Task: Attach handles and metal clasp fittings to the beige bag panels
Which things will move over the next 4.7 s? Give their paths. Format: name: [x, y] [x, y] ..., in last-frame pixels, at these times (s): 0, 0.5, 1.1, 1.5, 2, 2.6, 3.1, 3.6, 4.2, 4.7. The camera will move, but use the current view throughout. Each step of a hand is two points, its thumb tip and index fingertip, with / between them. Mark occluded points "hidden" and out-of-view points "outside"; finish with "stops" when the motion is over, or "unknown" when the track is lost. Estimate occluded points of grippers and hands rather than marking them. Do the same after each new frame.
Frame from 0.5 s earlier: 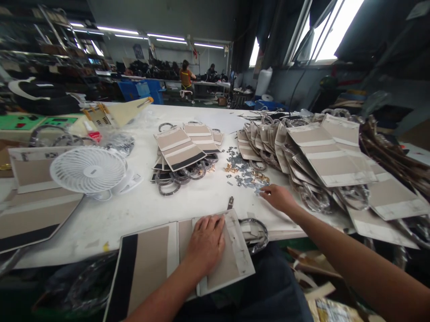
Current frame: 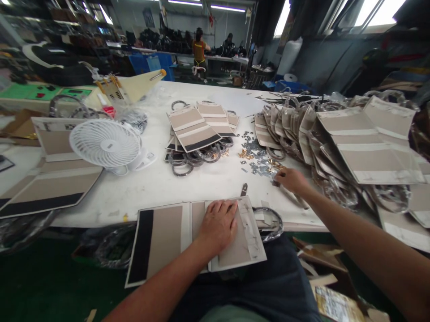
wrapped metal hand tool: [294, 197] hidden hidden hidden hidden hidden hidden hidden [273, 180] [281, 180]
rectangular metal backing plate: [275, 182] [242, 198] [239, 203] [243, 203] [244, 207] [244, 206] [243, 206] [242, 205] stops
left hand: [235, 219]/[238, 203] [235, 220]/[237, 205] [234, 220]/[238, 204] [237, 220]/[243, 213] [244, 223]/[245, 215] [244, 224]/[245, 216] [242, 224]/[245, 216] stops
right hand: [277, 177]/[276, 180] [245, 199]/[245, 203] [241, 203]/[240, 203] [250, 208]/[249, 206] [255, 224]/[251, 221] [257, 229]/[252, 225] [250, 221]/[251, 226] [252, 226]/[251, 226] [256, 167]/[256, 165] [260, 163]/[260, 166]

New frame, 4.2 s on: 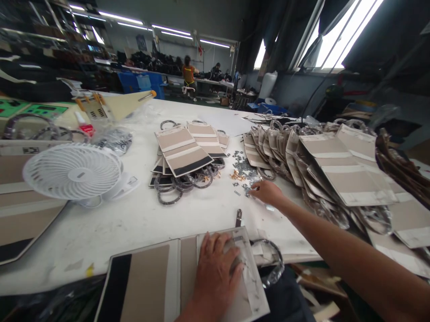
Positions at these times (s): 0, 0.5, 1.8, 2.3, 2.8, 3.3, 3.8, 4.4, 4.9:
beige bag panel with handles and brown outer face: [184, 286] [184, 291] [190, 293] [190, 291] [192, 290] [194, 287] stops
wrapped metal hand tool: [270, 206] [278, 206] hidden hidden [293, 308] [292, 306] [292, 307] [291, 307] hidden
square metal clasp washer: hidden [255, 188] [250, 263] [251, 265] [252, 266] [251, 265] [253, 265] [251, 268] [252, 268]
left hand: [240, 263]/[242, 253] [241, 265]/[243, 252] [247, 275]/[246, 256] [248, 272]/[249, 262] [250, 273]/[251, 263] [248, 271]/[249, 263] [250, 268]/[249, 263] [250, 278]/[248, 263] [251, 274]/[248, 264]
right hand: [252, 192]/[251, 189] [255, 188]/[256, 190] [254, 269]/[250, 260] [256, 270]/[251, 261] [256, 268]/[253, 265] [255, 266]/[253, 263] [258, 267]/[254, 264] [258, 270]/[256, 267] [256, 274]/[258, 275]

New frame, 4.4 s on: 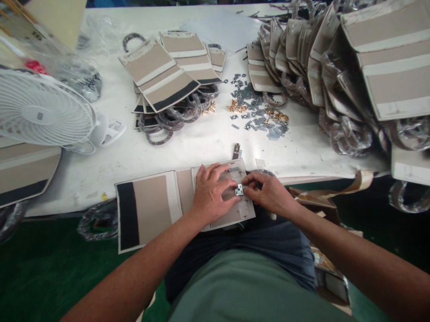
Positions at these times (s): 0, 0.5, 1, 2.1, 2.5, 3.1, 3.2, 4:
wrapped metal hand tool: [271, 213] hidden hidden [265, 164] [248, 156] [234, 169] [227, 169] [246, 159]
right hand: [245, 190]/[244, 188] [243, 194]/[244, 194] [246, 192]/[244, 195] [273, 128]/[270, 144] [272, 121]/[264, 142] [238, 141]/[244, 167] [224, 149]/[233, 174] [227, 161]/[232, 165]

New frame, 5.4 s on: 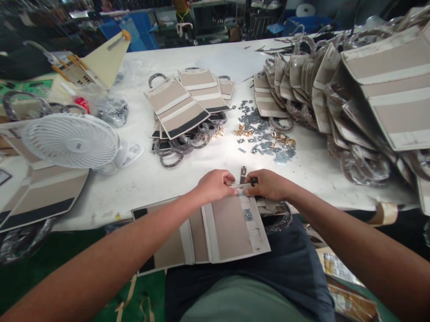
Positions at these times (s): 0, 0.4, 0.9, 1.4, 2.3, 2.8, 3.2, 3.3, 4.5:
wrapped metal hand tool: hidden hidden hidden [265, 187] [236, 199] [244, 193] [251, 191] [269, 189] hidden
left hand: [237, 194]/[235, 184] [236, 209]/[241, 193] [237, 210]/[242, 194] [237, 208]/[240, 192] [237, 210]/[238, 197] [239, 209]/[239, 193] [240, 209]/[240, 195] [240, 210]/[240, 194] [243, 259]/[252, 225]
right hand: [246, 193]/[246, 189] [246, 192]/[245, 185] [246, 195]/[246, 186] [251, 153]/[263, 174] [224, 183]/[241, 201] [244, 175]/[252, 196] [233, 189]/[250, 203] [235, 190]/[250, 200] [254, 212]/[249, 206]

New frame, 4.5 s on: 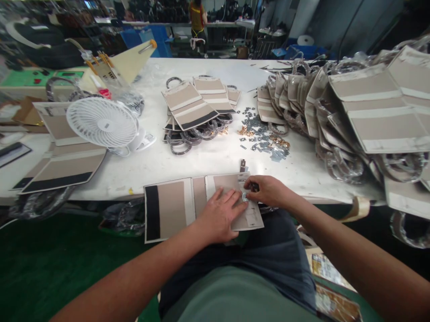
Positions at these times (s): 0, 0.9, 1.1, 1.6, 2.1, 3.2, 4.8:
beige bag panel with handles and brown outer face: [202, 207] [201, 203] [201, 202] [201, 203] [200, 204] [179, 217] [237, 210]
wrapped metal hand tool: hidden [262, 179] [267, 176] [258, 182] [241, 180] [303, 241] hidden
left hand: [238, 232]/[247, 204] [239, 232]/[248, 201] [239, 232]/[248, 201] [239, 233]/[248, 201] [238, 231]/[247, 203] [227, 216]/[242, 199] [205, 162]/[213, 164]
right hand: [249, 195]/[246, 190] [249, 183]/[250, 183] [271, 150]/[273, 166] [274, 162]/[272, 180] [227, 169]/[240, 187] [313, 210]/[311, 232] [280, 168]/[284, 167]

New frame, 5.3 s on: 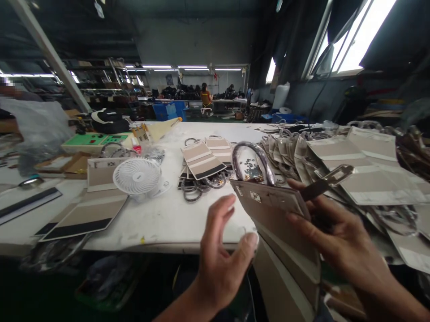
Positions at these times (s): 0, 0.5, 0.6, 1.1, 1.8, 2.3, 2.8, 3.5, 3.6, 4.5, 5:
beige bag panel with handles and brown outer face: [286, 255] [303, 286] [297, 284] [286, 263] [284, 252] [284, 257] [282, 255] [300, 266] [301, 263] [299, 268] [290, 271]
wrapped metal hand tool: hidden hidden hidden hidden [256, 235] [242, 234] [238, 239] hidden hidden hidden hidden
rectangular metal backing plate: hidden [236, 281] [240, 291] [247, 280] [248, 270] [248, 272] [248, 273] [249, 275] [251, 273] [246, 274] [245, 274]
square metal clasp washer: [256, 197] [249, 254] [246, 263] [246, 254] [247, 248] hidden hidden [248, 251] [249, 249] [246, 246] [245, 249]
left hand: [249, 235]/[234, 197] [245, 264]/[250, 247] [246, 268]/[251, 262] [246, 257]/[248, 256] [248, 247]/[249, 251] [247, 252]/[249, 254] [247, 254]/[249, 253] [231, 253]/[220, 234] [241, 253]/[237, 229] [247, 250]/[248, 228] [241, 241]/[245, 229]

